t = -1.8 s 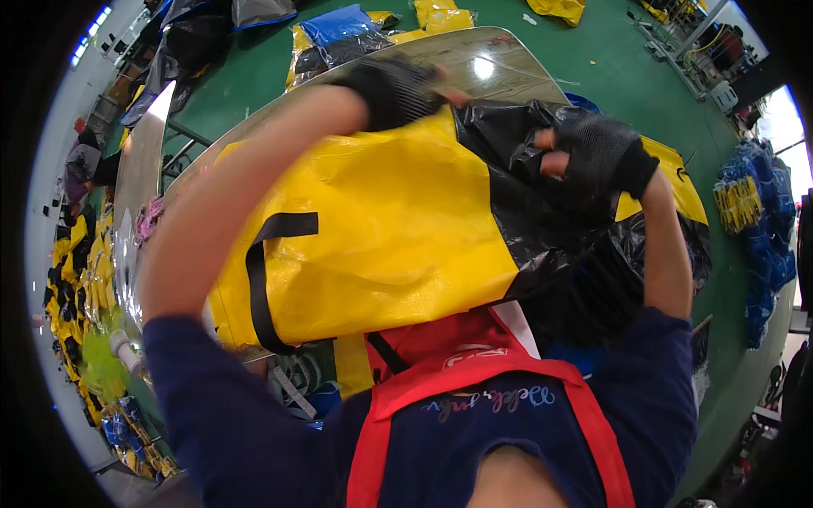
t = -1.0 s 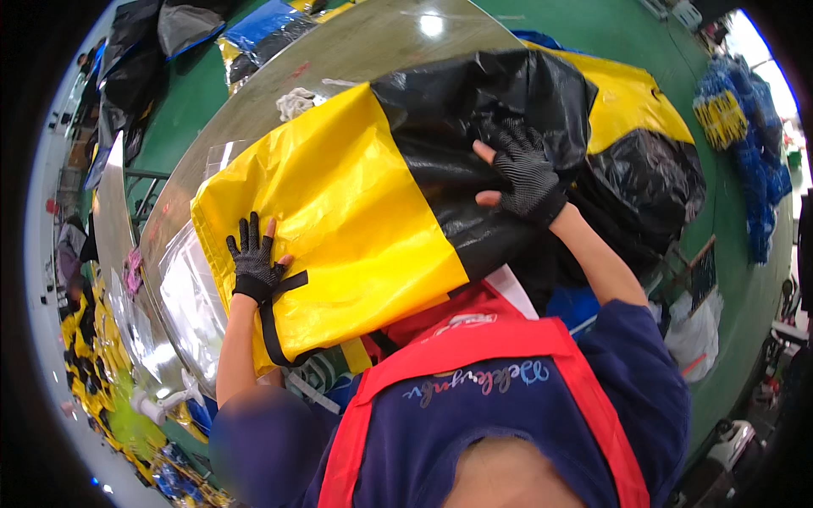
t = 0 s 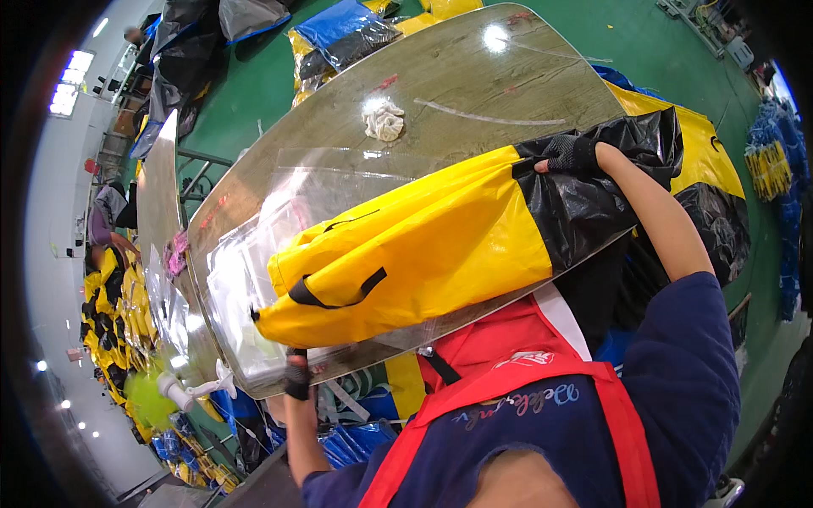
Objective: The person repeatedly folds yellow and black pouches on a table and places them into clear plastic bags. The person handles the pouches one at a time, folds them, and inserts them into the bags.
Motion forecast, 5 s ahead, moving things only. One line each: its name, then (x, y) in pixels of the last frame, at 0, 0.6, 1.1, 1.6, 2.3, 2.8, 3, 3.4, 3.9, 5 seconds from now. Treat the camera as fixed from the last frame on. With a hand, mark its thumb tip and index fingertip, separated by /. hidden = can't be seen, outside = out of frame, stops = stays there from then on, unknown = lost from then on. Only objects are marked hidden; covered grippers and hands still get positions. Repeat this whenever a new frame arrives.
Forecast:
yellow and black pouch: (470, 235) (493, 214) (495, 213) (452, 232) (424, 246) (405, 247) (423, 242) (509, 217) (513, 228) (540, 230)
clear plastic bag: (330, 190) (330, 190) (330, 190) (330, 190) (330, 190) (330, 190) (330, 190) (330, 190) (330, 190) (375, 229)
left hand: (286, 349)/(283, 346) (457, 241)/(441, 197) (586, 194)/(562, 148) (530, 202)/(542, 170) (318, 257)/(268, 254) (275, 287)/(289, 270) (301, 239)/(320, 205) (550, 196)/(526, 150) (530, 162)/(543, 146) (420, 266)/(405, 237)
right hand: (535, 166)/(541, 162) (574, 181)/(585, 125) (613, 158)/(631, 158) (532, 242)/(523, 214) (453, 246)/(449, 200) (406, 247)/(396, 216) (432, 257)/(414, 242) (457, 326)/(438, 298) (540, 277)/(557, 218) (602, 247)/(588, 214)

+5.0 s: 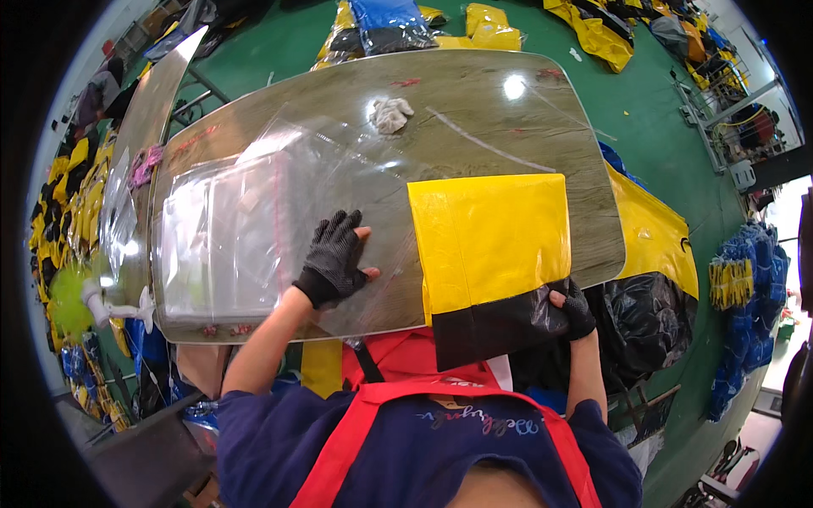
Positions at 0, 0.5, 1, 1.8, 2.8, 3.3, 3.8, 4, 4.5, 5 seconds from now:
yellow and black pouch: (495, 264) (491, 269) (400, 299) (375, 315) (431, 309) (431, 301) (442, 302) (441, 302) (435, 303) (440, 310)
clear plastic bag: (343, 210) (344, 225) (353, 198) (371, 166) (429, 170) (425, 170) (425, 167) (434, 165) (439, 174) (466, 198)
left hand: (370, 263)/(366, 230) (360, 247)/(366, 222) (357, 239)/(366, 214) (338, 287)/(330, 255) (369, 283)/(367, 275) (366, 281)/(364, 274) (431, 233)/(434, 221) (435, 230)/(433, 221) (434, 266)/(436, 251) (379, 319)/(374, 281)
right hand: (551, 295)/(545, 263) (557, 290)/(545, 259) (458, 332)/(445, 301) (435, 251)/(430, 256) (513, 240)/(512, 242) (512, 219)/(507, 226) (494, 216)/(493, 211) (503, 223)/(502, 218) (499, 264)/(499, 263) (487, 343)/(502, 286)

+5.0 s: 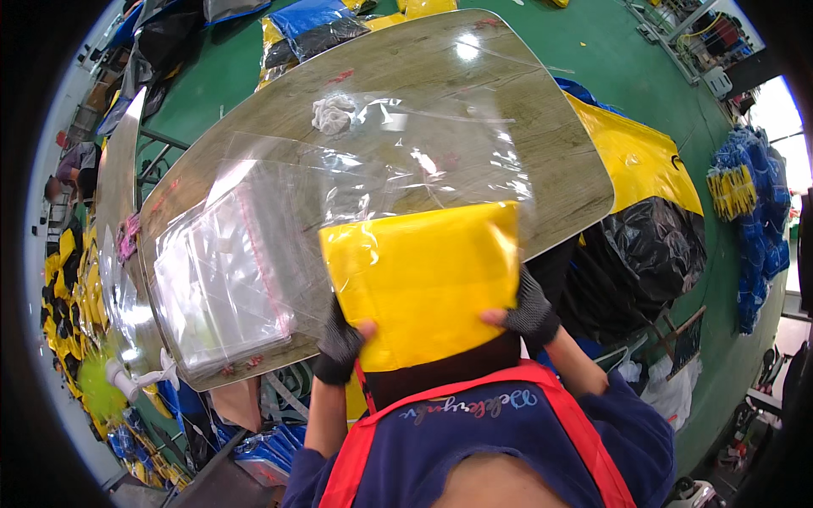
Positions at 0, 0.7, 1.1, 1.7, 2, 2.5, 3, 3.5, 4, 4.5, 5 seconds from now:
yellow and black pouch: (429, 295) (423, 298) (427, 301) (426, 303) (425, 299) (430, 300) (431, 285) (454, 197) (530, 88) (485, 179) (469, 180)
clear plastic bag: (419, 178) (409, 193) (415, 210) (419, 238) (416, 241) (425, 262) (426, 265) (437, 199) (530, 72) (482, 184) (465, 191)
left hand: (372, 319)/(360, 282) (348, 284)/(355, 258) (393, 377)/(385, 334) (369, 331)/(369, 296) (370, 321)/(370, 298) (367, 272)/(372, 253) (393, 369)/(394, 335) (447, 284)/(448, 236) (518, 221)/(503, 182) (446, 234)/(394, 118) (328, 193)/(341, 154)
right hand: (485, 317)/(489, 254) (506, 343)/(488, 274) (496, 353)/(497, 315) (481, 328)/(473, 292) (489, 292)/(486, 257) (492, 309)/(484, 290) (493, 359)/(509, 292) (496, 262)/(527, 189) (582, 191)/(588, 163) (521, 227)/(577, 149) (570, 145)/(556, 134)

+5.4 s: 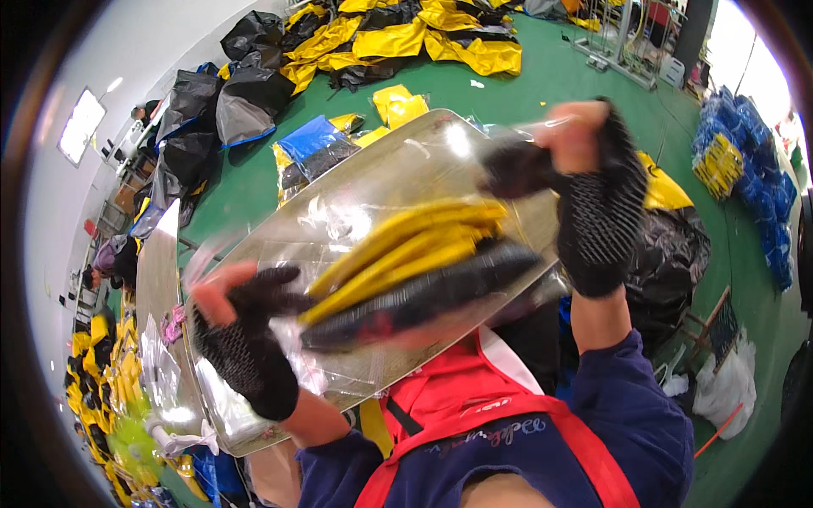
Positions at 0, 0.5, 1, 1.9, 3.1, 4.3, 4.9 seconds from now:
yellow and black pouch: (413, 273) (440, 325) (436, 324) (433, 321) (353, 260) hidden hidden
clear plastic bag: (400, 260) (431, 300) (429, 297) (422, 296) (346, 250) hidden hidden
yellow and black pouch: (654, 222) (654, 222) (654, 222) (654, 222) (622, 216) (421, 253) (381, 236)
left hand: (187, 288)/(243, 260) (327, 238)/(350, 242) (346, 238)/(352, 235) (323, 249)/(335, 248) (274, 228)/(296, 226) (235, 341)/(221, 333) (474, 301)/(466, 278)
right hand: (557, 108)/(536, 122) (445, 187)/(452, 190) (352, 231)/(354, 228) (439, 188)/(434, 197) (573, 241)/(581, 241) (513, 206)/(516, 187) (432, 114)/(449, 81)

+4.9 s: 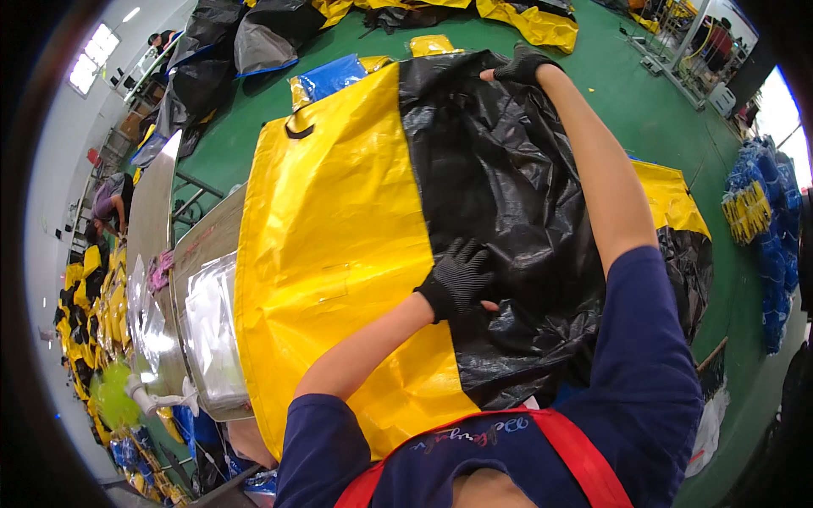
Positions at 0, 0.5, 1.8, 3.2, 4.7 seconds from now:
yellow and black pouch: (426, 254) (417, 320) (464, 307) (447, 300) (380, 310)
left hand: (495, 304)/(491, 275) (388, 304)/(395, 260) (447, 284)/(474, 280) (265, 323)/(247, 311) (444, 281)/(438, 247)
right hand: (488, 79)/(512, 47) (583, 317)/(579, 299) (521, 316)/(528, 300) (507, 260)/(524, 258) (436, 320)/(433, 302)

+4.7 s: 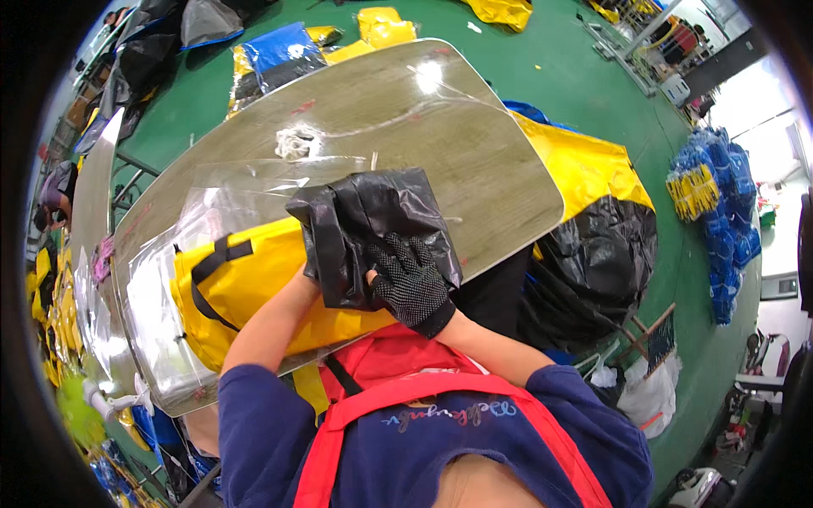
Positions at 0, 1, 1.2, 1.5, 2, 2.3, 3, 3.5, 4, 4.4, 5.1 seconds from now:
yellow and black pouch: (318, 267) (324, 273) (312, 274) (317, 279) (393, 264) (399, 275) (450, 177) (443, 212) (439, 223) (449, 230) (353, 325)
clear plastic bag: (260, 197) (260, 197) (260, 197) (260, 197) (260, 197) (260, 197) (260, 197) (301, 235) (294, 240) (293, 233) (255, 238)
left hand: (384, 242)/(377, 208) (204, 306)/(218, 300) (203, 317)/(200, 300) (228, 309)/(231, 274) (429, 229)/(432, 195) (410, 229)/(424, 203) (403, 213)/(385, 198) (297, 169)/(283, 169) (326, 251)/(312, 221) (323, 248)/(321, 225) (296, 309)/(297, 279)
right hand: (377, 281)/(373, 263) (313, 294)/(312, 249) (313, 291)/(308, 252) (307, 270)/(314, 231) (370, 350)/(362, 316) (416, 293)/(423, 243) (494, 218)/(493, 203) (498, 224)/(489, 209) (492, 205)/(483, 192) (502, 213)/(493, 200) (364, 216)/(368, 214)

